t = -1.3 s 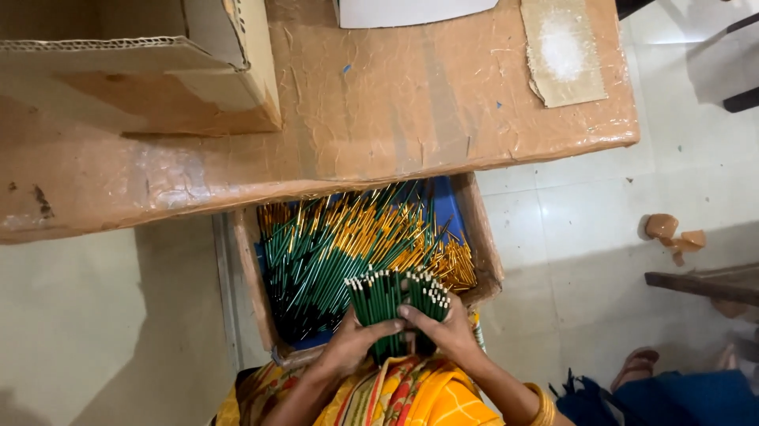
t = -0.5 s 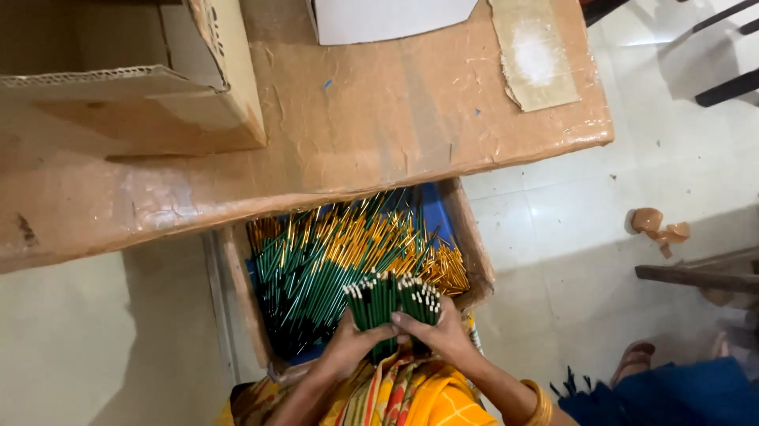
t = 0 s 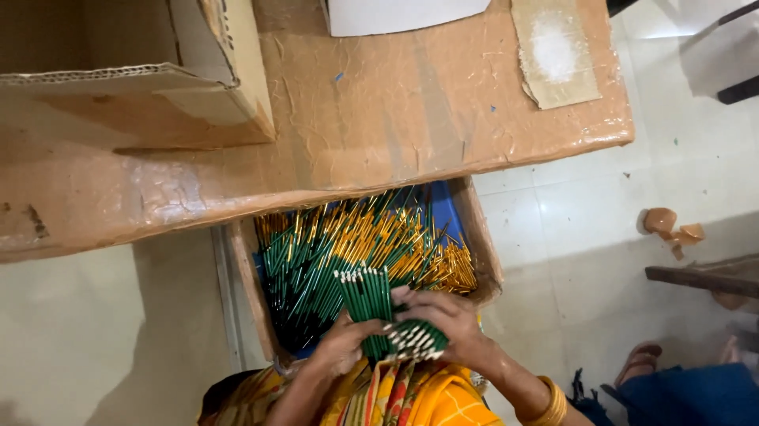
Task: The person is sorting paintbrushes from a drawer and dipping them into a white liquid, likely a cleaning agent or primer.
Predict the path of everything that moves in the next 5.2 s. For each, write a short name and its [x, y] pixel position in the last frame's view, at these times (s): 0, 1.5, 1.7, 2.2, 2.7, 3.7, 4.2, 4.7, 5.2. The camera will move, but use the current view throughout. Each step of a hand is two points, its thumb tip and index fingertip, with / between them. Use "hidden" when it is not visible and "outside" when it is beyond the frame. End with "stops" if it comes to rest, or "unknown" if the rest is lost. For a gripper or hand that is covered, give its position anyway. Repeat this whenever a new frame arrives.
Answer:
bundle of green paintbrush handles: [384, 317] [394, 316] [385, 325] [394, 290] [489, 154] [436, 116] [404, 141] [534, 123] [499, 100]
small white cardboard box: [406, 14] [406, 14] [406, 14] [406, 14] [406, 14] [406, 14] [406, 14] [406, 14] outside
left hand: [389, 324]/[398, 290] [389, 321]/[404, 291] [388, 318]/[402, 292] [390, 270]/[408, 265] [508, 238]/[470, 104] [472, 126]/[474, 20] [419, 108]/[415, 78] [451, 43]/outside [407, 21]/outside
right hand: [401, 330]/[408, 310] [402, 332]/[399, 298] [399, 334]/[397, 310] [388, 316]/[396, 278] [427, 171]/[435, 128] [395, 144]/[413, 81] [397, 201]/[431, 161] [493, 131]/[512, 133] [477, 70]/[500, 71]

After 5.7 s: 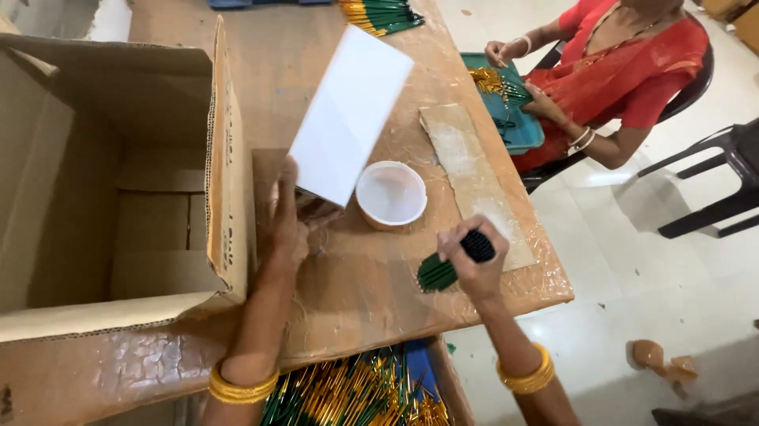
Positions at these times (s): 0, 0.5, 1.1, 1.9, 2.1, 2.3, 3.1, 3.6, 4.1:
bundle of green paintbrush handles: [455, 260] [417, 166] [406, 166] [428, 158] [489, 155] [532, 176] [527, 192] [541, 211] [490, 368]
small white cardboard box: [350, 116] [296, 97] [311, 92] [345, 113] [368, 149] [387, 174] [326, 217] stops
left hand: [293, 170]/[299, 164] [259, 161]/[279, 162] [265, 157]/[292, 159] [287, 163]/[300, 166] [323, 175]/[304, 166] [363, 215]/[332, 164] [496, 297]/[489, 253] [494, 293]/[483, 255] [449, 377]/[489, 388]
right hand: [449, 233]/[461, 235] [409, 136]/[424, 140] [388, 140]/[404, 146] [431, 118]/[443, 122] [503, 112]/[514, 119] [524, 147]/[540, 147] [542, 154]/[551, 161] [542, 176]/[555, 185] [477, 405]/[476, 401]

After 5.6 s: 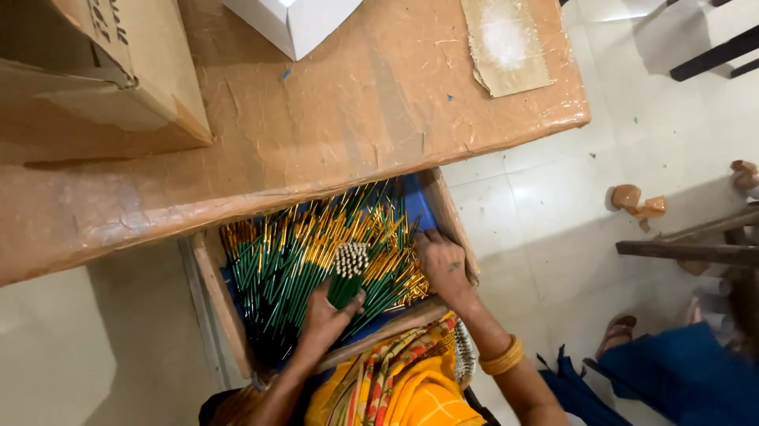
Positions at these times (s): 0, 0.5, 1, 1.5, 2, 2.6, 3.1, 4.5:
bundle of green paintbrush handles: [346, 277] [330, 276] [331, 282] [334, 286] [329, 287] [333, 306] [333, 286] [312, 299]
left hand: [361, 294]/[353, 288] [355, 296]/[342, 283] [362, 299]/[361, 293] [361, 307]/[363, 301] [362, 306]/[357, 294] [338, 317]/[327, 294] [354, 305]/[349, 298] [336, 311]/[328, 304]
right hand: [423, 250]/[419, 238] [417, 239]/[415, 234] [428, 230]/[422, 234] [424, 235]/[416, 240] [410, 250]/[409, 251] [409, 241]/[418, 240] [420, 237]/[412, 227] [417, 221]/[409, 208]

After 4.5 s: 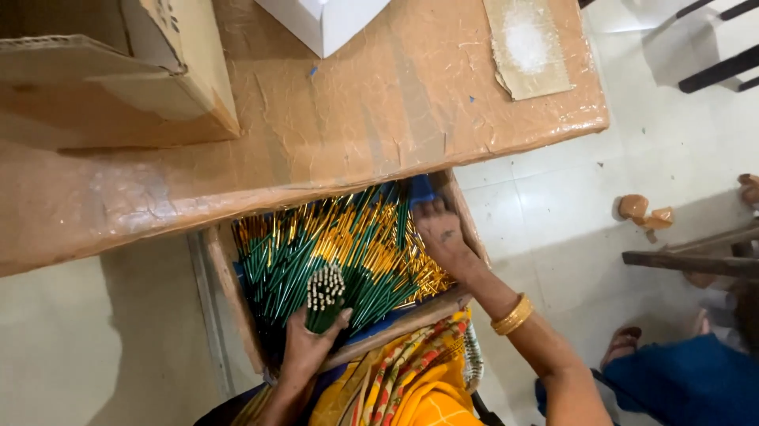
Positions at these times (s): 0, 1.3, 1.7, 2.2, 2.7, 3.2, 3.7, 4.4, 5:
bundle of green paintbrush handles: [324, 299] [317, 302] [332, 290] [368, 313] [318, 297] [331, 298] [335, 313] [325, 292] [363, 322]
left hand: [349, 312]/[339, 305] [342, 318]/[334, 315] [365, 308]/[363, 300] [368, 321]/[365, 302] [349, 312]/[343, 304] [365, 310]/[362, 303] [351, 324]/[338, 308] [354, 307]/[354, 302] [362, 325]/[353, 306]
right hand: [429, 223]/[421, 209] [430, 235]/[426, 222] [412, 248]/[409, 250] [400, 265]/[396, 269] [417, 226]/[418, 218] [402, 255]/[400, 258] [416, 229]/[420, 229] [410, 239]/[409, 237] [402, 253]/[397, 253]

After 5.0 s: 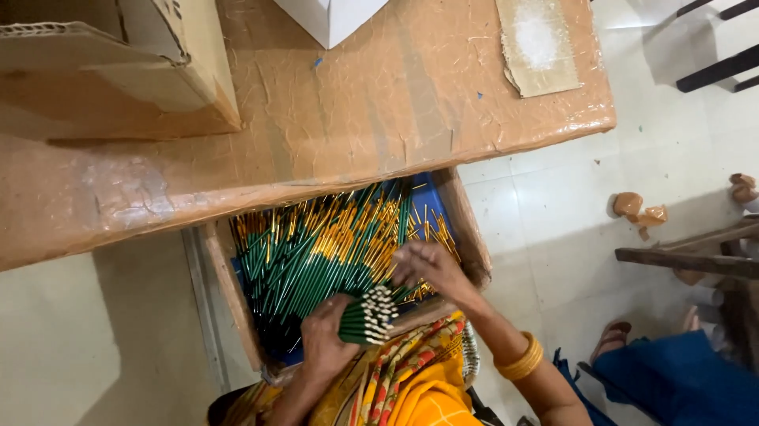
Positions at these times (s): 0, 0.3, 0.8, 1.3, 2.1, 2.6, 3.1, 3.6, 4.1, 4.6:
bundle of green paintbrush handles: [365, 317] [323, 300] [337, 289] [362, 321] [336, 288] [345, 315] [332, 290] [333, 291] [323, 307] [324, 290]
left hand: [365, 320]/[356, 301] [346, 313]/[338, 306] [367, 302]/[368, 296] [362, 326]/[352, 307] [367, 304]/[368, 300] [353, 323]/[341, 307] [365, 308]/[359, 304] [368, 309]/[364, 309] [345, 320]/[335, 312] [354, 304]/[349, 294]
right hand: [406, 249]/[401, 249] [430, 220]/[425, 201] [411, 245]/[406, 247] [413, 255]/[406, 256] [414, 244]/[412, 249] [419, 226]/[423, 221] [408, 239]/[405, 241] [411, 258]/[409, 261] [430, 242]/[417, 231] [437, 223]/[434, 214]

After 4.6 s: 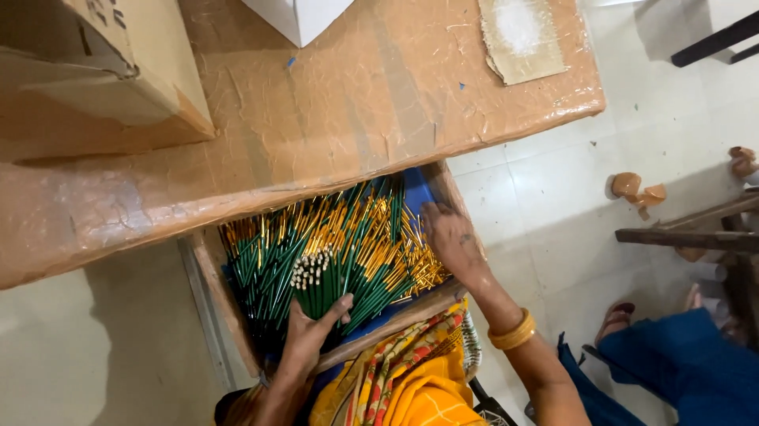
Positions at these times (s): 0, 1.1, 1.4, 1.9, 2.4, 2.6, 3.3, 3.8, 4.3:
bundle of green paintbrush handles: [318, 286] [327, 280] [359, 316] [313, 297] [330, 290] [362, 316] [325, 280] [343, 290] [314, 302]
left hand: [348, 299]/[343, 290] [360, 295]/[360, 292] [363, 315]/[353, 303] [340, 310]/[333, 306] [365, 304]/[362, 298] [362, 318]/[351, 308] [358, 294]/[358, 287] [369, 301]/[366, 295] [339, 311]/[331, 306]
right hand: [429, 215]/[426, 206] [405, 238]/[403, 239] [388, 261]/[389, 266] [411, 222]/[414, 218] [396, 253]/[396, 258] [393, 260]/[389, 262] [416, 224]/[417, 223] [401, 254]/[399, 260] [411, 203]/[407, 197]

